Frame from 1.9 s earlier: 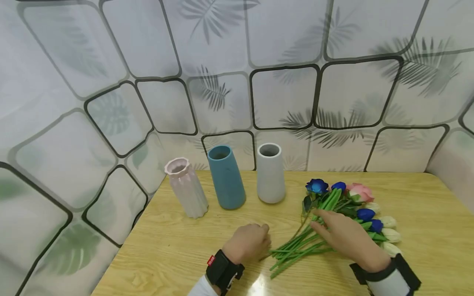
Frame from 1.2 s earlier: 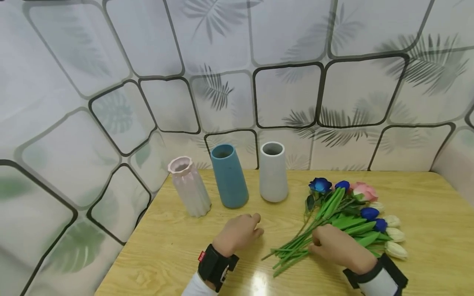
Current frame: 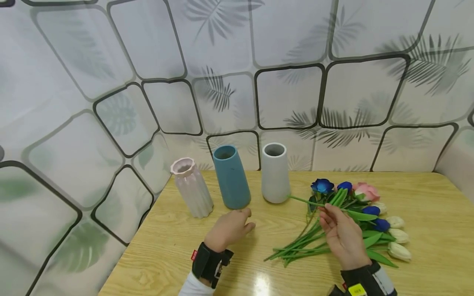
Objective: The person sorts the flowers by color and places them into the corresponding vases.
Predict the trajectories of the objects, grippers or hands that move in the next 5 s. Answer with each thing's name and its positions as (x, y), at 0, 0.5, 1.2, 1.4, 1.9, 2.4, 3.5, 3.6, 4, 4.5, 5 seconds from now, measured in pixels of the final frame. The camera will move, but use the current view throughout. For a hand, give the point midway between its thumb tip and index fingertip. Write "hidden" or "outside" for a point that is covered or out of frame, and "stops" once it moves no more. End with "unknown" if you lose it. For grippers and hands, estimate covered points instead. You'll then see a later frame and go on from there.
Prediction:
blue tulip: (351, 213) (347, 213) (354, 205) (371, 199) (381, 211) (366, 230) (317, 206) (308, 196) (281, 171) (267, 166) (255, 155)
left hand: (253, 223) (252, 224) (250, 222) (250, 222) (251, 223) (250, 223) (241, 220) (241, 220) (240, 219) (239, 219) (225, 188)
right hand: (326, 203) (319, 203) (321, 198) (326, 195) (323, 196) (312, 195) (268, 175) (261, 171) (244, 160) (236, 159) (231, 155)

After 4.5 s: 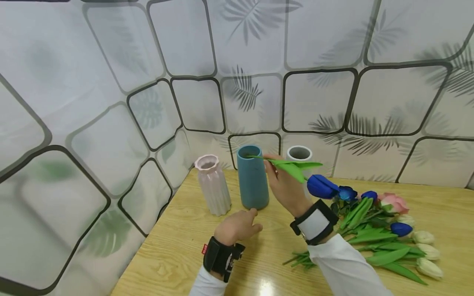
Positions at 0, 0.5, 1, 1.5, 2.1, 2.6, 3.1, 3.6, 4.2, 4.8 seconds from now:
blue tulip: (295, 169) (282, 157) (277, 141) (261, 134) (244, 151) stops
left hand: (259, 219) (246, 188) (247, 181) (248, 181) unknown
right hand: (263, 159) (257, 154) (254, 148) (254, 148) (260, 151) (259, 155) (285, 204) (316, 222) (327, 242) (321, 231)

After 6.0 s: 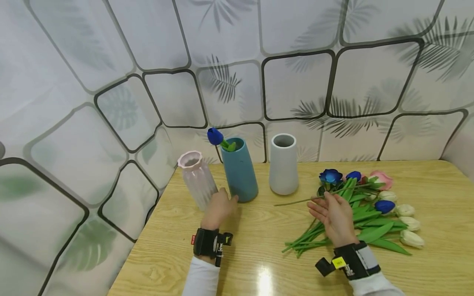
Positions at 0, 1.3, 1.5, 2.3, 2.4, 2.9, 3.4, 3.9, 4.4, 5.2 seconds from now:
pink rose: (360, 187) (356, 188) (355, 188) (346, 183) (348, 180) (355, 170) (378, 176) (378, 189) (360, 204) (318, 228)
left hand: (231, 195) (199, 188) stops
right hand: (325, 191) (318, 195) (317, 194) (312, 193) (310, 192) (308, 187) (304, 182) (298, 180) (274, 183) (242, 187)

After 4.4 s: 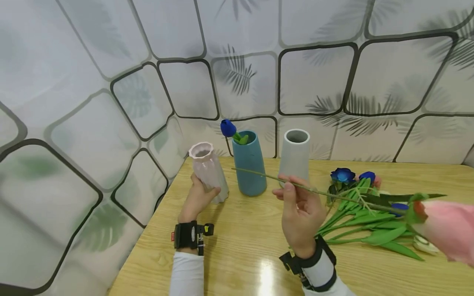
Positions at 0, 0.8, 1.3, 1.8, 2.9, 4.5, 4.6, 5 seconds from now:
pink rose: (378, 207) (330, 229) (298, 201) (261, 174) (192, 132) (203, 134) stops
right hand: (288, 180) (254, 182) (235, 170) (220, 160) (207, 153) (223, 181) (227, 183) (244, 191)

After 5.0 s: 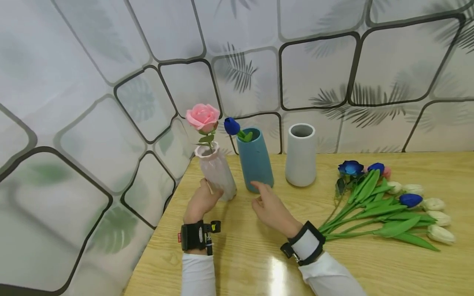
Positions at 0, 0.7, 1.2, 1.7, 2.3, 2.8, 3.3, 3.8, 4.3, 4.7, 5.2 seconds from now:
pink tulip: (386, 173) (386, 173) (386, 173) (386, 173) (368, 180) (366, 178) (362, 179) (361, 180) (357, 176) (344, 175) (329, 166)
left hand: (213, 183) (216, 188) (218, 188) (219, 189) (223, 191) (228, 191) (234, 193) (237, 193) (213, 190) (210, 177) (213, 175)
right hand: (251, 189) (281, 189) (327, 195) (336, 207) (337, 200) (344, 182) (339, 177) (341, 178) (339, 173) (323, 170) (291, 174)

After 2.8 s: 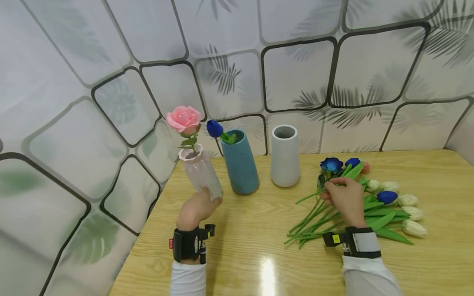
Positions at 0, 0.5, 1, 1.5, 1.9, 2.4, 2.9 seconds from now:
pink tulip: (347, 177) (342, 178) (342, 179) (337, 175) (325, 175) (310, 166) (298, 171)
left hand: (214, 194) (219, 195) (222, 196) (198, 193) (195, 180) (198, 178) (199, 177)
right hand: (326, 181) (321, 177) (323, 178) (321, 172) (305, 170) (274, 175) (249, 171)

